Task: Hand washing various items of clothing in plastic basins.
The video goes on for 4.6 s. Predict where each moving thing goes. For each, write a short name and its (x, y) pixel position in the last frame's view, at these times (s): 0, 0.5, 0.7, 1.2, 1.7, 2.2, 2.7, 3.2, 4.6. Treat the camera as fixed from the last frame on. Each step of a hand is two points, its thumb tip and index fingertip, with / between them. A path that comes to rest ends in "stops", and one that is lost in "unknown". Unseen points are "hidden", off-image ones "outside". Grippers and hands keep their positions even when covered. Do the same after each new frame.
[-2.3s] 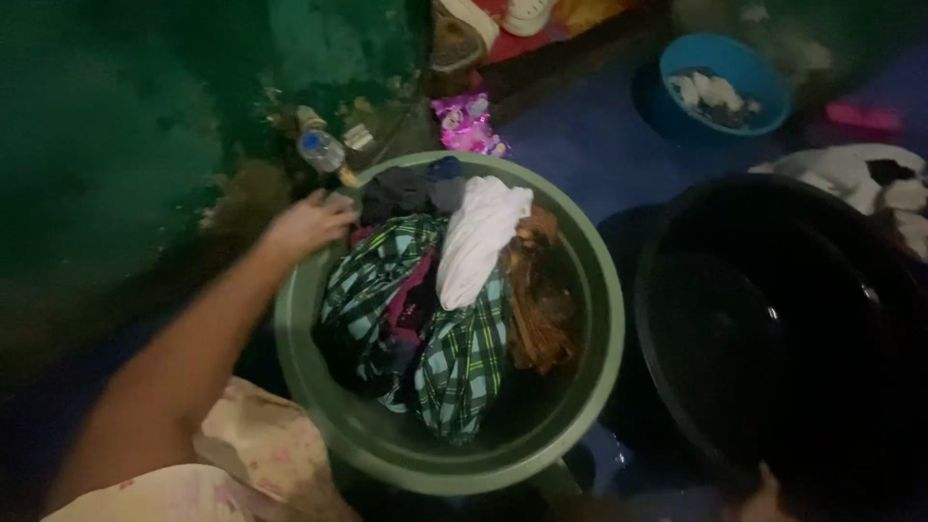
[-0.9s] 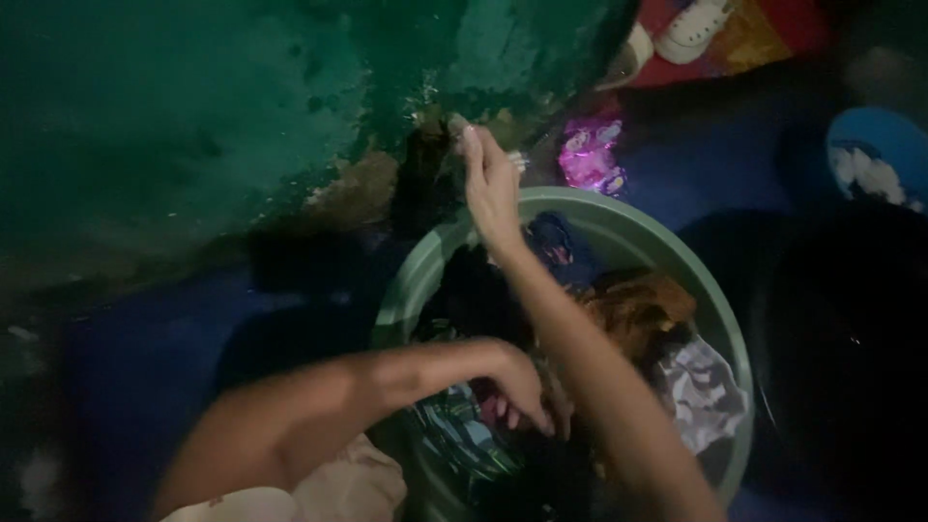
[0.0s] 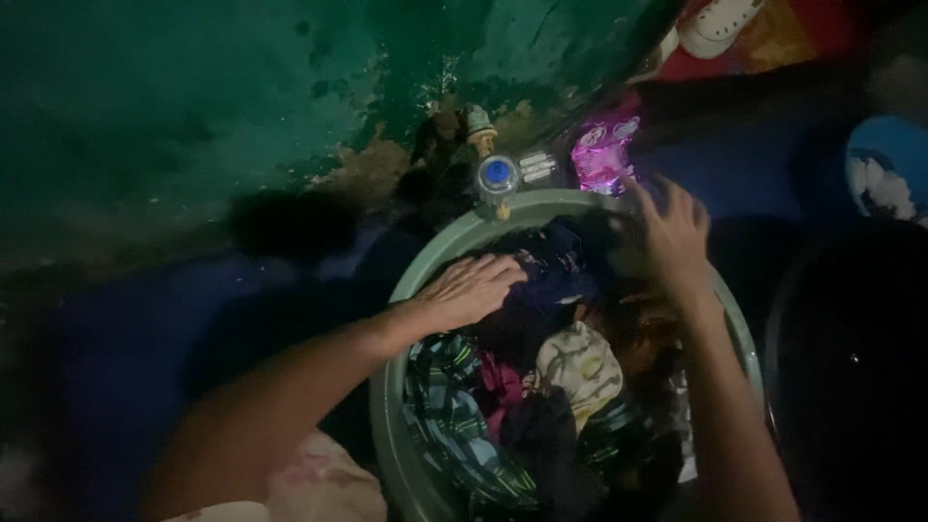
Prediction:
navy blue garment: (554, 268) (554, 268) (566, 297) (579, 283) (552, 296) (505, 277) (493, 290) (498, 290) (509, 288)
left hand: (505, 295)/(524, 278) (506, 284)/(521, 266) (511, 287)/(521, 267) (494, 233)/(517, 240) (496, 236)/(527, 242) (494, 238)/(512, 245) (493, 237)/(512, 240) (498, 238)/(507, 251) (496, 237)/(512, 251)
right hand: (612, 229)/(625, 173) (659, 231)/(657, 194) (593, 284)/(597, 251) (589, 248)/(593, 205) (496, 243)/(508, 224) (475, 274)/(491, 269) (521, 240)/(521, 242) (519, 224)/(522, 233) (524, 284)/(513, 246)

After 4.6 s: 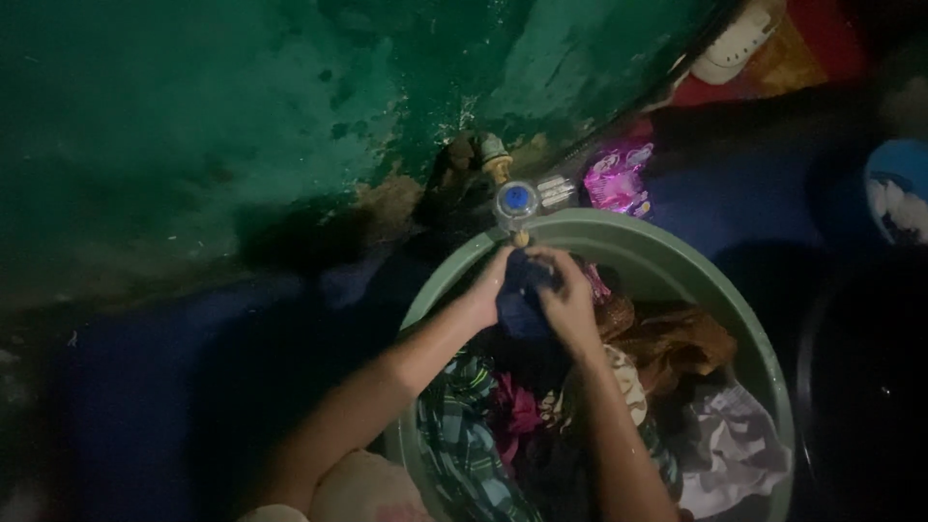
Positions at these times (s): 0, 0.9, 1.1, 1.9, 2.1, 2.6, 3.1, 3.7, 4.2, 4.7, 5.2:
navy blue garment: (525, 290) (527, 270) (546, 264) (520, 267) (494, 270) (492, 255) (485, 272) (490, 275) (495, 278) hidden hidden
left hand: (512, 246)/(528, 260) (504, 240)/(532, 242) (503, 237)/(532, 230) (509, 241)/(528, 244) (498, 231)/(533, 230) (484, 232)/(511, 236) (480, 241)/(503, 241) (481, 245)/(507, 248) (482, 239)/(512, 247) (532, 253)/(549, 247) (535, 257)/(551, 249)
right hand: (540, 291)/(529, 254) (544, 304)/(543, 236) (570, 238)/(588, 223) (549, 232)/(548, 228) (514, 249)/(525, 228) (498, 250)/(514, 233) (496, 235)/(502, 234) (494, 246)/(501, 242) (502, 252)/(514, 232) outside/(914, 375) (668, 397)/(646, 360)

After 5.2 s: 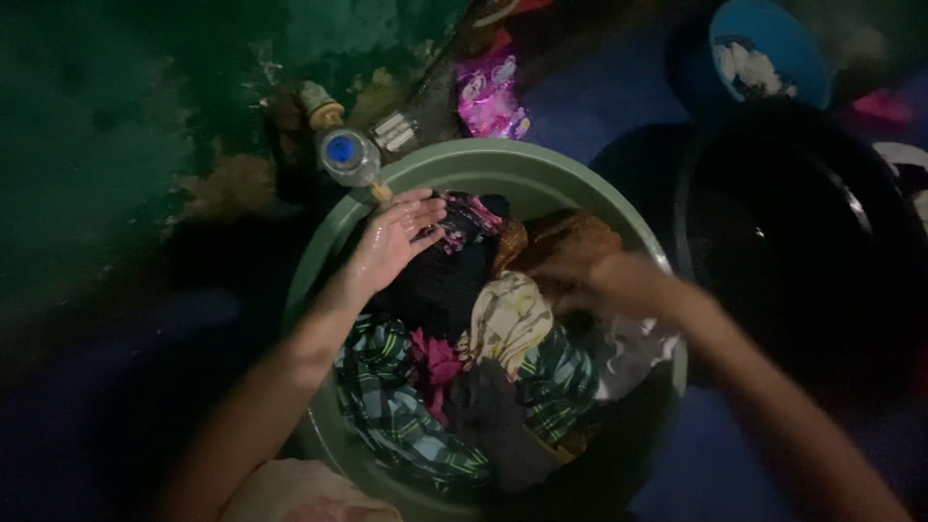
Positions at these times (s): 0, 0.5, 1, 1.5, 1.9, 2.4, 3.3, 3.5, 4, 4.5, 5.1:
cream and yellow patterned garment: (508, 322) (460, 196) (408, 219) (405, 235) (445, 218) (393, 219) (456, 195) (442, 229) (418, 231) (440, 208) (412, 222)
left hand: (410, 205)/(426, 192) (386, 194)/(421, 189) (393, 199)/(419, 198) (394, 209)/(416, 204) (417, 195)/(434, 190) (394, 196)/(406, 192) (411, 192)/(428, 202) (399, 191)/(441, 182) (404, 194)/(432, 195) (401, 185)/(457, 190) (399, 200)/(425, 193)
right hand: (567, 301)/(541, 273) (510, 193)/(505, 175) (421, 203)/(420, 187) (410, 196)/(411, 167) (481, 155)/(469, 160) (380, 252)/(396, 244) (509, 140)/(508, 126) (358, 276)/(376, 269) (433, 189)/(438, 185) (429, 188)/(433, 176) (439, 176)/(443, 194)

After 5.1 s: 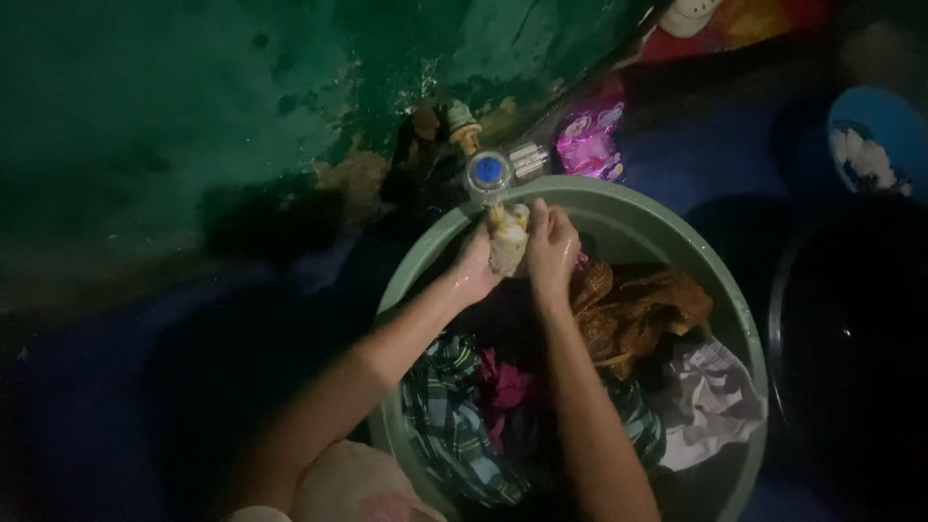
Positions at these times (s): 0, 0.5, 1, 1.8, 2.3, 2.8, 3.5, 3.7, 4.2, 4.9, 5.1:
cream and yellow patterned garment: (509, 241) (526, 259) (514, 252) (519, 256) (535, 285) (558, 297) (849, 299) hidden hidden hidden hidden
magenta garment: (502, 389) (502, 389) (502, 389) (502, 389) (502, 389) (502, 389) (517, 386) (529, 378) (534, 238) (484, 223) (479, 243)
left hand: (493, 216)/(518, 216) (519, 220)/(529, 209) (519, 254)/(521, 245) (501, 221)/(520, 225) (544, 267)/(571, 233) (608, 243)/(602, 258) (489, 398)/(499, 371) (546, 358)/(549, 349) (477, 218)/(505, 212) (479, 216)/(494, 221) (480, 216)/(496, 216)
right hand: (545, 205)/(541, 222) (548, 249)/(535, 220) (521, 231)/(518, 203) (555, 251)/(551, 256) (579, 264)/(529, 260) (523, 310)/(525, 303) (833, 311)/(868, 315) (719, 289)/(752, 259) (571, 233)/(582, 201) (476, 224)/(481, 215) (508, 209)/(510, 201)

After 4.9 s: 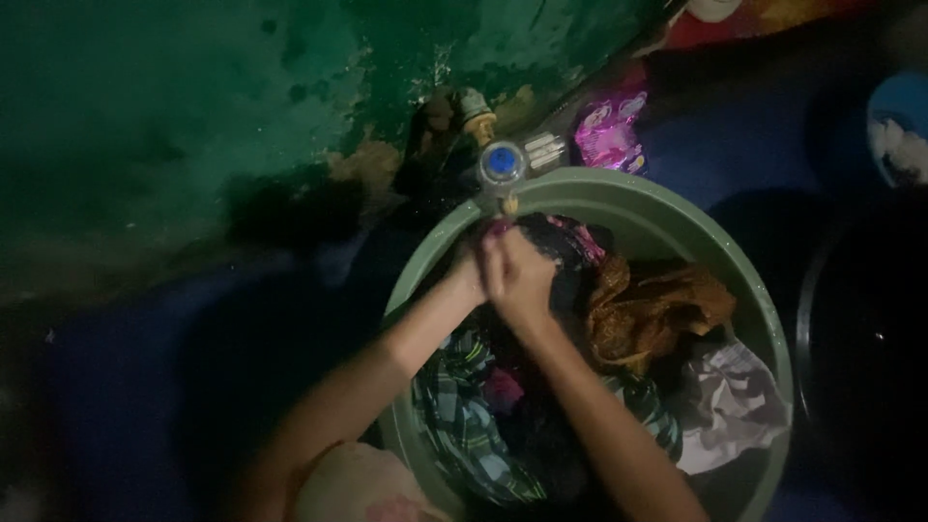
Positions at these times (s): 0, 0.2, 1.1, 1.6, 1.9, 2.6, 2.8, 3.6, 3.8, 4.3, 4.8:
magenta garment: (497, 232) (493, 252) (543, 230) (487, 257) (488, 256) (533, 224) (544, 231) (510, 270) (512, 270) (498, 284) (524, 288)
left hand: (493, 221)/(508, 225) (494, 221)/(510, 220) (498, 216)/(520, 211) (487, 226)/(506, 229) (487, 227)/(510, 230) (541, 239)/(518, 194) (517, 228)/(521, 208) (490, 245)/(494, 227) (452, 304)/(476, 285) (360, 329)/(383, 318) (464, 400)/(474, 386)
right hand: (489, 234)/(494, 225) (523, 216)/(525, 208) (557, 233)/(558, 192) (493, 232)/(498, 225) (500, 231)/(509, 215) (550, 210)/(536, 192) (571, 202)/(555, 192) (521, 235)/(524, 207) (524, 230)/(540, 201) (521, 210)/(519, 230) (501, 268)/(523, 266)

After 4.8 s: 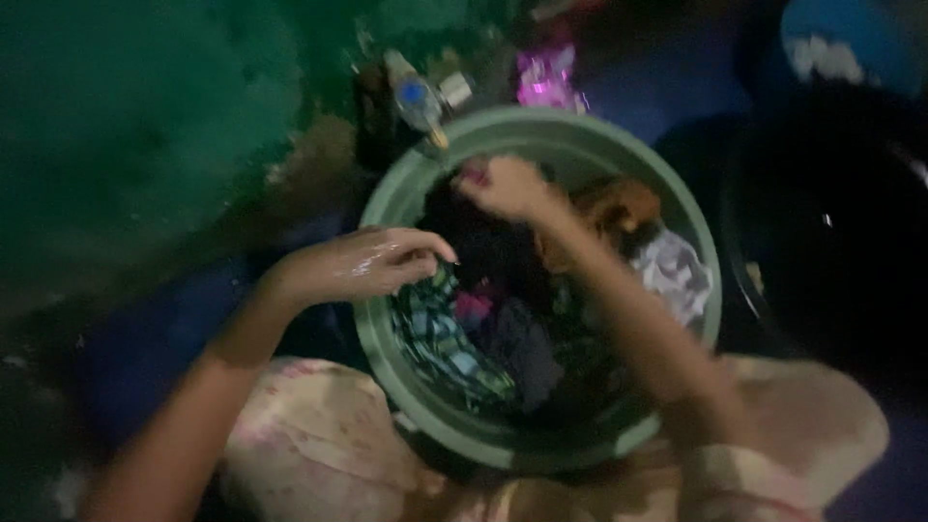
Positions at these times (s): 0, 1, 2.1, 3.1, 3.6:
magenta garment: (473, 177) (798, 327) hidden hidden hidden
dark gray garment: (522, 348) (501, 215) (426, 152) (506, 165) (514, 236)
green plaid garment: (447, 345) (447, 345) (612, 264) (596, 324) (596, 324)
left hand: (435, 270)/(444, 267) (470, 179)/(483, 162) (414, 121)/(413, 99) (423, 177)/(420, 159) (474, 209)/(482, 187)
right hand: (460, 185)/(482, 186) (561, 238)/(547, 215) (693, 181)/(696, 176) (592, 124)/(602, 109) (589, 178)/(570, 163)

